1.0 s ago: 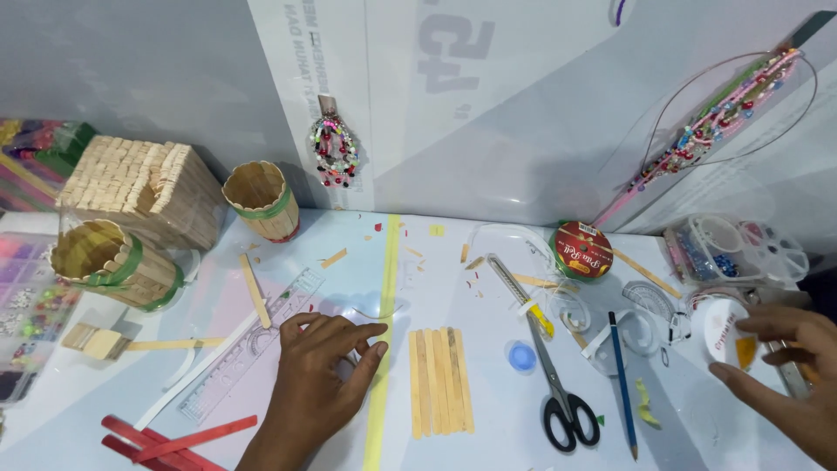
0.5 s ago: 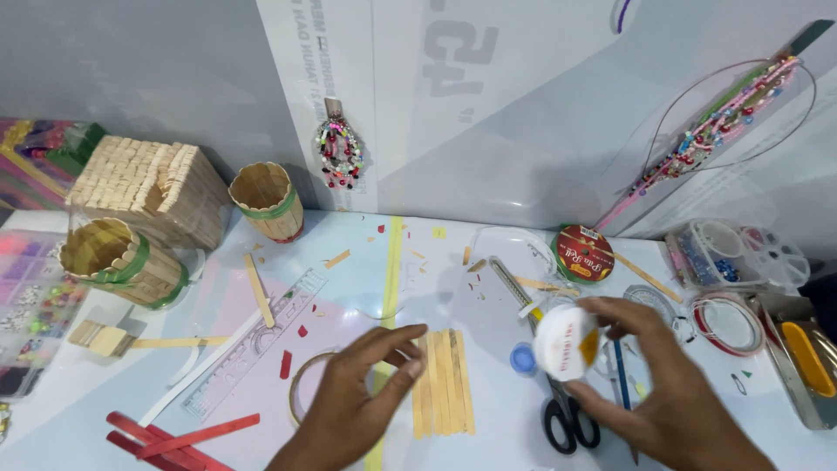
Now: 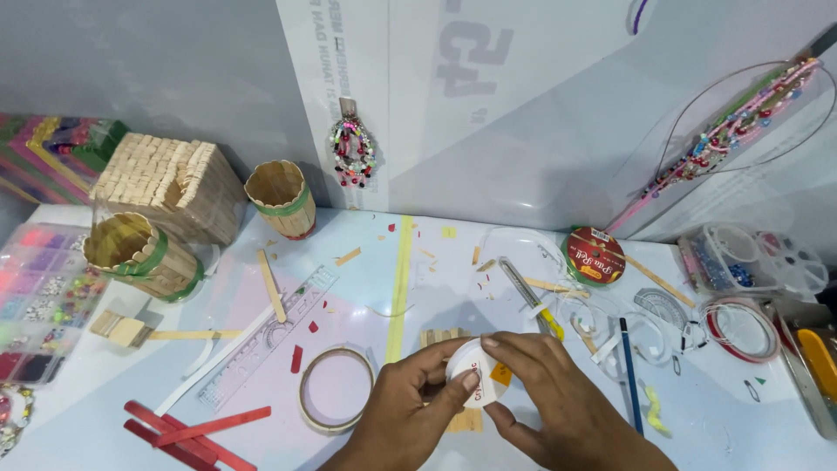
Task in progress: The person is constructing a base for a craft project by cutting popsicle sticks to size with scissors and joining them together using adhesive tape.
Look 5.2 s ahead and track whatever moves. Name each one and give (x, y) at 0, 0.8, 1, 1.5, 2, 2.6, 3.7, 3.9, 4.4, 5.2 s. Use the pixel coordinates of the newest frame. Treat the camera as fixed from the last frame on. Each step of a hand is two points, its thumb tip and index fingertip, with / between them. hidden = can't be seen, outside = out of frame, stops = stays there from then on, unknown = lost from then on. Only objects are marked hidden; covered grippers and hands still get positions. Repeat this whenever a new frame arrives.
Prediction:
white thread spool with orange label: (476, 373) (467, 370) (447, 344) (474, 363) (471, 361) (447, 336) (416, 311) (417, 312) (414, 306) (448, 315)
small popsicle-stick cup with green band and red base: (282, 199) (282, 199) (282, 199) (282, 199) (282, 199) (276, 195) (405, 253) (407, 254) (365, 226) (252, 202)
left hand: (475, 376)/(485, 344) (459, 371)/(472, 349) (438, 343)/(448, 324) (475, 381)/(476, 335) (448, 354)/(455, 316) (312, 206)/(255, 181) (435, 292)/(409, 233) (437, 294)/(409, 229) (403, 258)/(363, 196) (293, 222)/(249, 201)
right hand: (489, 406)/(487, 341) (518, 369)/(501, 378) (514, 377)/(496, 383) (506, 341)/(504, 363) (497, 351)/(501, 359) (469, 323)/(475, 334) (427, 291)/(441, 296) (429, 293)/(442, 296) (434, 290)/(446, 300) (469, 302)/(476, 312)

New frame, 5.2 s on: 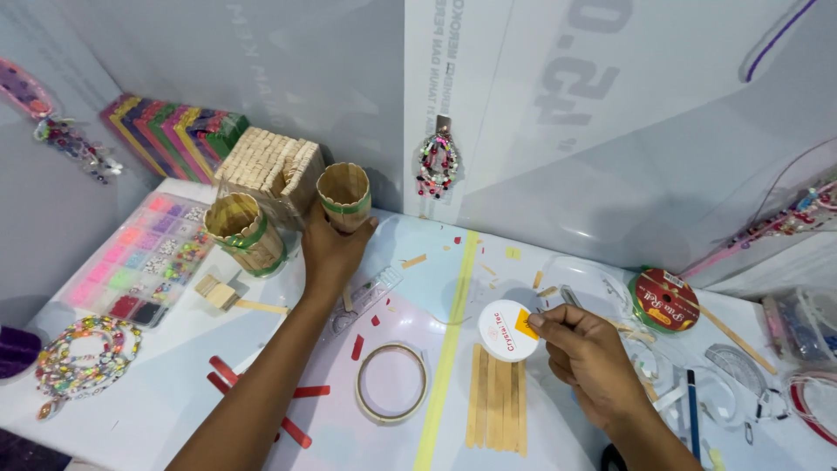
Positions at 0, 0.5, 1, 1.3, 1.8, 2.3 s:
white thread spool with orange label: (509, 330) (512, 331) (514, 303) (494, 300) (466, 302) (488, 337)
left hand: (376, 220)/(339, 197) (373, 230)/(343, 217) (385, 261)/(337, 246) (480, 293)/(482, 275) (458, 289)/(468, 279) (500, 339)/(502, 324)
right hand: (531, 320)/(537, 331) (536, 323)/(543, 335) (540, 297)/(551, 313) (525, 290)/(529, 305) (535, 325)/(536, 333) (507, 313)/(512, 330)

